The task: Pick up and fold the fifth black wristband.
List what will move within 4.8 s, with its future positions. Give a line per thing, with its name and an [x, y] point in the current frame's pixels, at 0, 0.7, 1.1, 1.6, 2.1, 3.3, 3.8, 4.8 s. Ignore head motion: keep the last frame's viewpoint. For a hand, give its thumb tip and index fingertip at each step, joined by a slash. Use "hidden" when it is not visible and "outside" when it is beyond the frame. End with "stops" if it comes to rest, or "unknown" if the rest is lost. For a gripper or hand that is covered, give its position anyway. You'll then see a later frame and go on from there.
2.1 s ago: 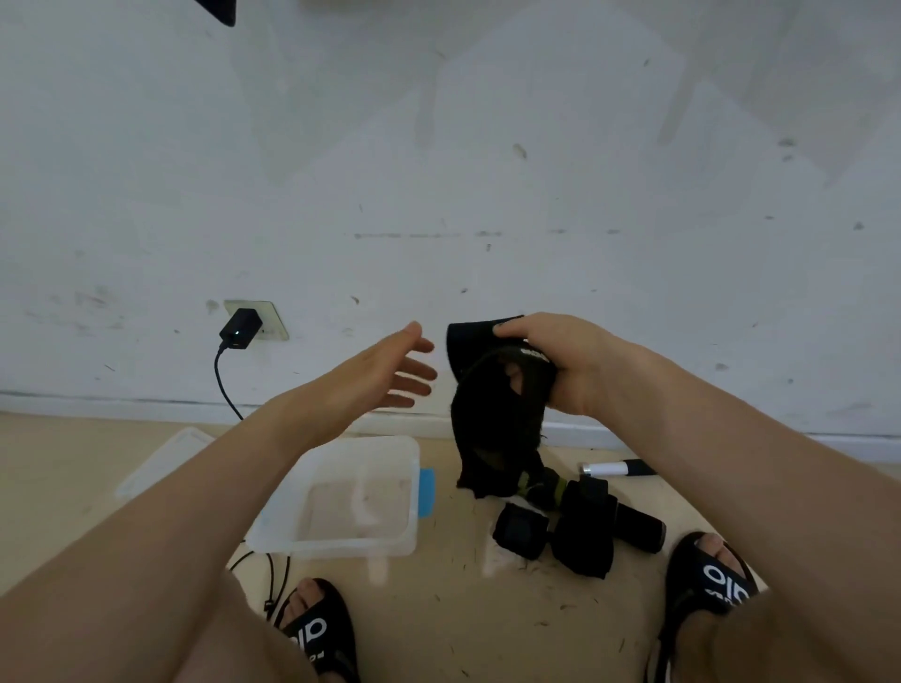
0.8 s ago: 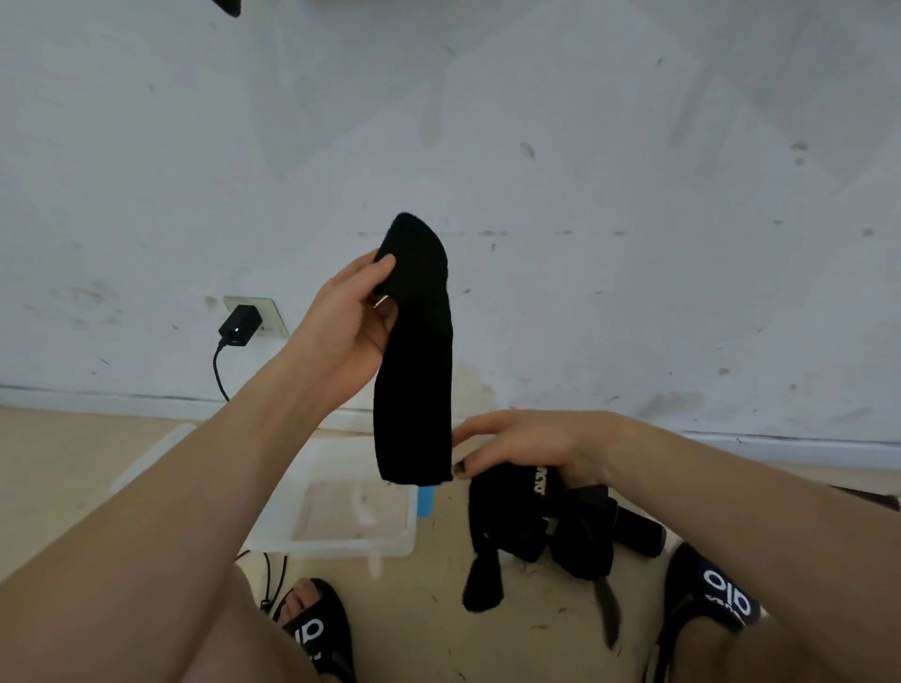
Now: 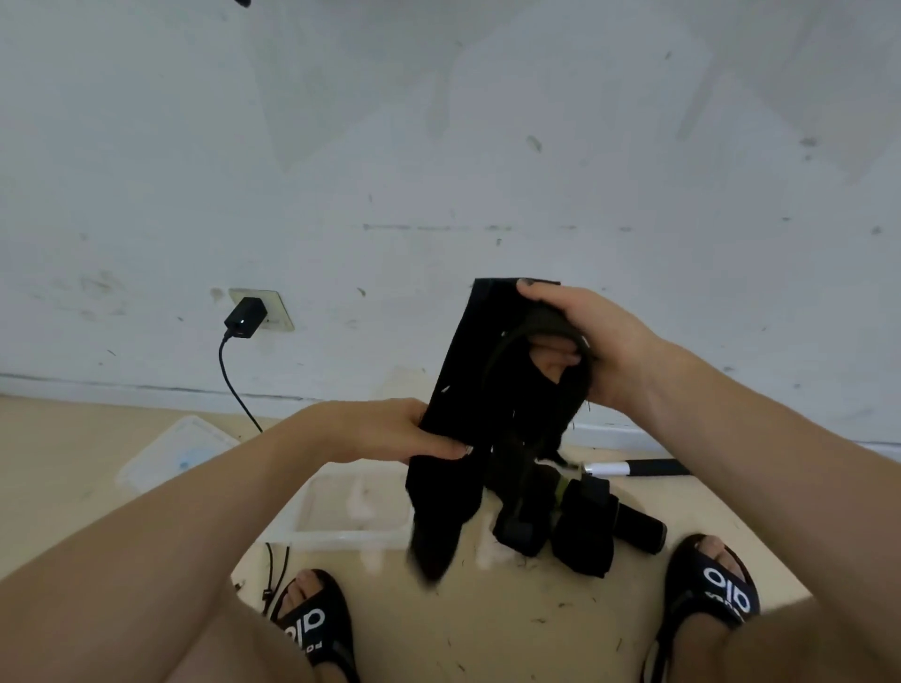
black wristband wrap with white logo: [486, 380] [547, 364] [560, 365] [506, 398] [522, 402] [503, 410] [502, 398] [505, 380]
left hand: [458, 458]/[468, 451] [422, 421]/[427, 407] [417, 384]/[427, 380] [487, 355]/[501, 367] [472, 366]/[489, 365] [471, 268]/[504, 328] [467, 267]/[483, 328] [438, 298]/[421, 288]
right hand: [519, 292]/[542, 313] [609, 300]/[598, 299] [600, 315]/[591, 309] [554, 334]/[538, 328] [567, 342]/[549, 311] [520, 324]/[517, 322] [504, 335]/[479, 358] [512, 321]/[497, 328]

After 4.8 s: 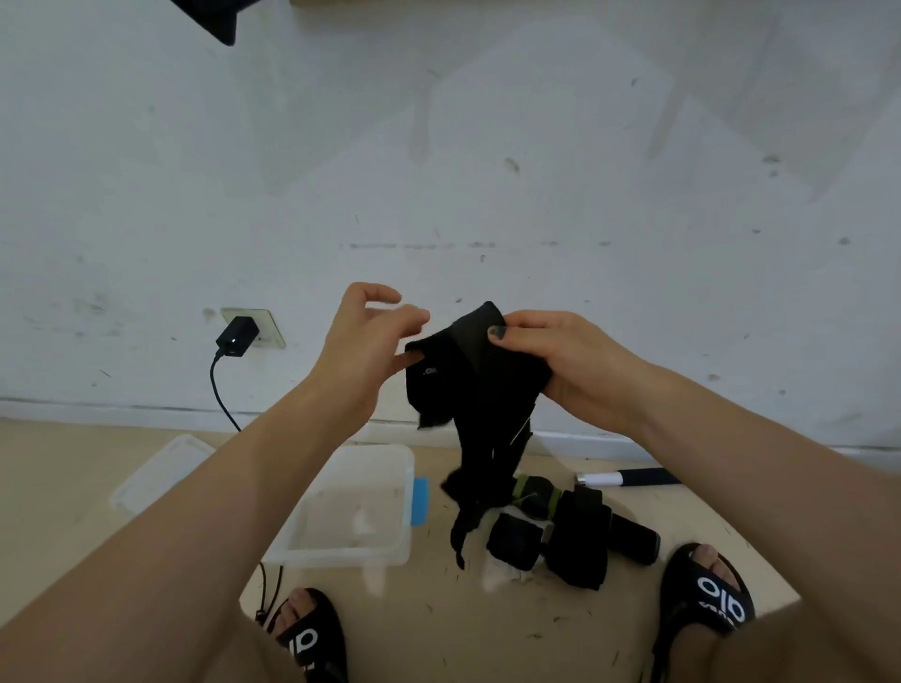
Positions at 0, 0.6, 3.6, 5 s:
black wristband wrap with white logo: [486, 394] [467, 392] [464, 399] [495, 422]
left hand: [419, 315]/[403, 306] [423, 297]/[445, 300] [454, 323]/[491, 348] [429, 309]/[456, 296]
right hand: [491, 336]/[476, 343] [474, 372]/[459, 382] [460, 333]/[451, 339] [496, 331]/[473, 335]

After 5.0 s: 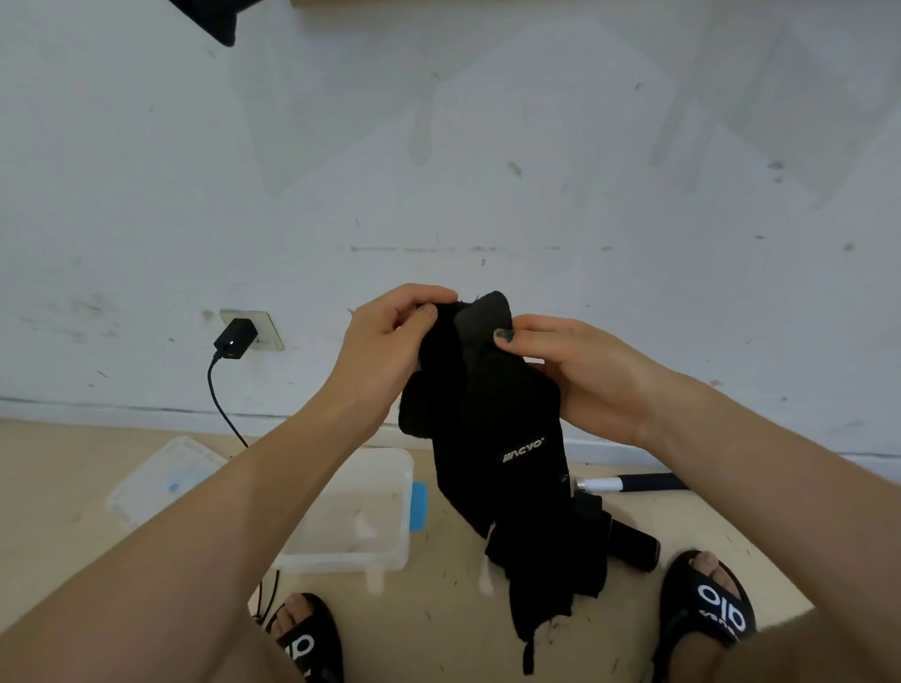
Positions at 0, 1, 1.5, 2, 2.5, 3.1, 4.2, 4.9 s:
black wristband wrap with white logo: [496, 430] [481, 414] [468, 406] [468, 399] [476, 407] [472, 408] [481, 404] [500, 392]
left hand: [429, 314]/[456, 301] [445, 307]/[459, 295] [444, 307]/[454, 292] [448, 308]/[457, 298] [455, 309]/[464, 301] [466, 316]/[475, 307] [466, 313]/[463, 287] [484, 350]/[500, 343]
right hand: [497, 338]/[474, 341] [482, 344]/[470, 354] [483, 348]/[479, 360] [482, 334]/[481, 358] [487, 319]/[491, 351] [495, 309]/[502, 330] [504, 309]/[476, 321] [520, 287]/[502, 303]

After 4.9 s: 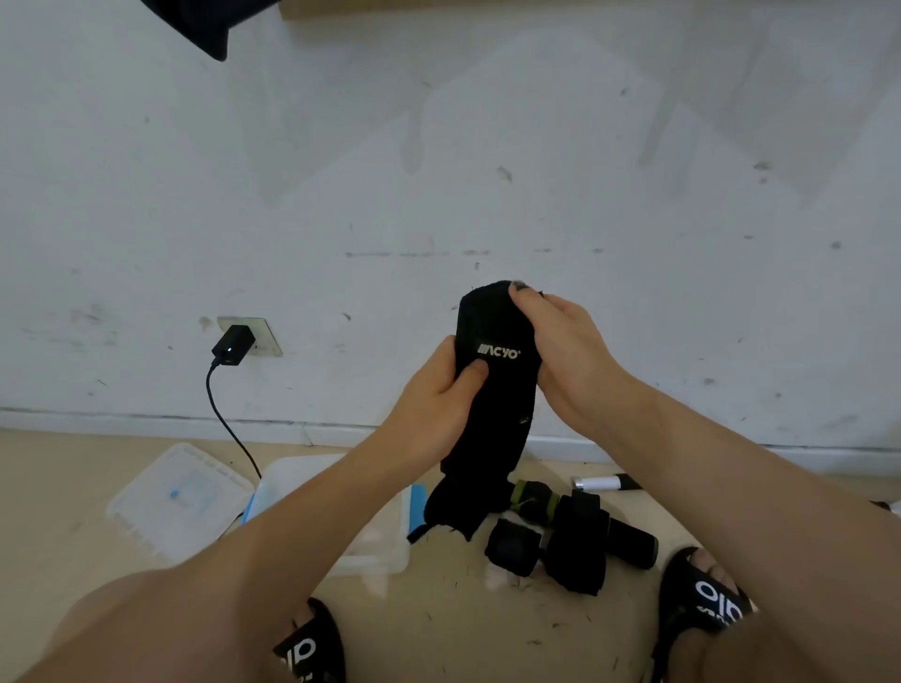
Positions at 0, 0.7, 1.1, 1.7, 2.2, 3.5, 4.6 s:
black wristband wrap with white logo: [493, 394] [503, 425] [509, 405] [489, 438] [482, 397] [485, 410] [461, 407]
left hand: [477, 353]/[492, 346] [492, 359]/[502, 339] [497, 381]/[514, 386] [474, 361]/[498, 356] [452, 355]/[440, 342] [451, 314]/[461, 346] [442, 320]/[454, 311]
right hand: [511, 291]/[494, 307] [523, 331]/[504, 341] [523, 317]/[510, 331] [507, 354]/[496, 353] [494, 340]/[492, 325] [484, 324]/[479, 329] [469, 315]/[459, 314]

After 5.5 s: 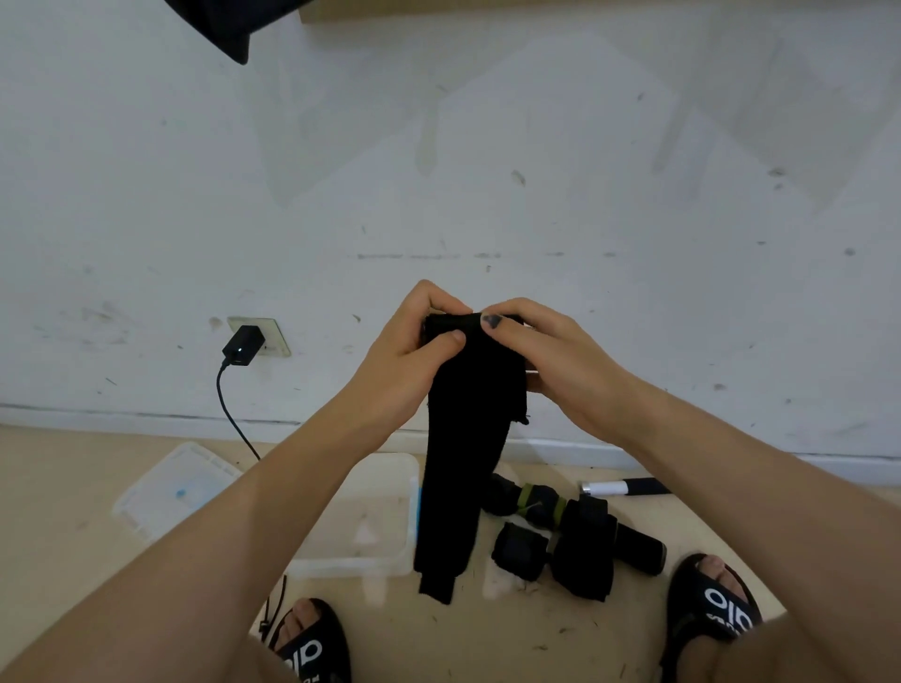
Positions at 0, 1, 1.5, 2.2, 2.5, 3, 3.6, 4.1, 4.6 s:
black wristband wrap with white logo: [469, 415] [479, 408] [470, 414] [475, 415] [479, 409] [455, 418] [471, 411] [481, 401] [474, 402]
left hand: [457, 330]/[468, 322] [459, 335]/[469, 321] [463, 332]/[469, 323] [468, 329]/[467, 328] [463, 321]/[468, 325] [448, 317]/[452, 316] [457, 321]/[456, 315] [452, 302]/[463, 323] [456, 326]/[458, 314]
right hand: [486, 322]/[471, 329] [487, 325]/[474, 329] [487, 320]/[477, 327] [485, 319]/[475, 321] [485, 313]/[481, 331] [555, 255]/[523, 272] [483, 297]/[462, 326] [481, 318]/[472, 323] [476, 313]/[473, 328]

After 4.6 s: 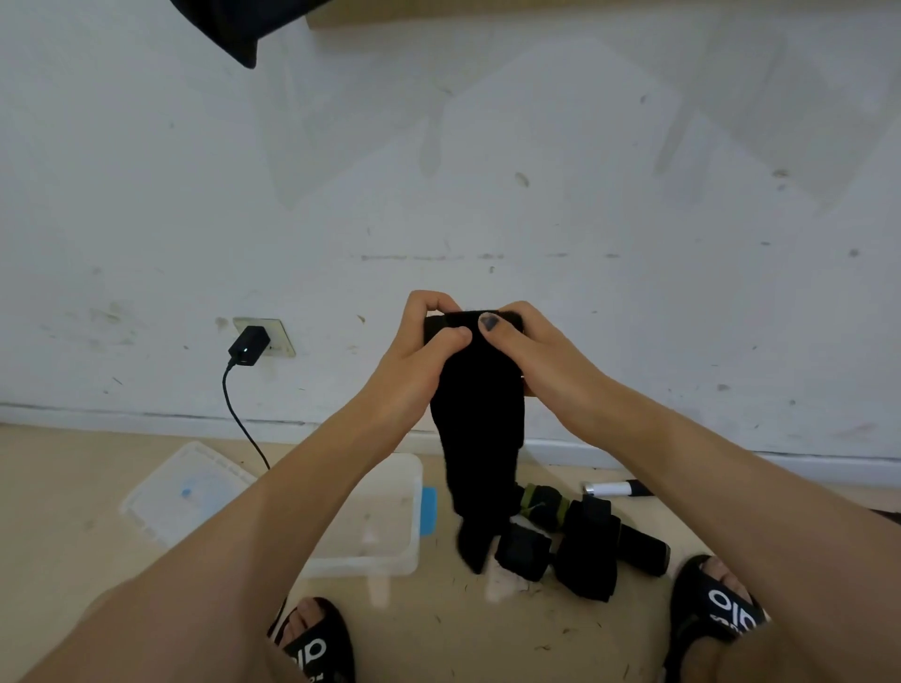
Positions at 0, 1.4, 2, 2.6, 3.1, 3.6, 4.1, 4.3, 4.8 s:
left hand: [460, 326]/[462, 314] [458, 319]/[460, 312] [452, 315]/[458, 315] [452, 323]/[458, 317] [460, 312]/[473, 336] [459, 312]/[487, 343] [479, 345]/[479, 359] [448, 307]/[456, 322] [452, 327]/[457, 319]
right hand: [480, 314]/[476, 328] [478, 309]/[469, 323] [472, 318]/[465, 323] [472, 318]/[467, 320] [477, 329]/[477, 331] [479, 324]/[477, 323] [492, 309]/[479, 329] [530, 273]/[507, 292] [481, 307]/[469, 326]

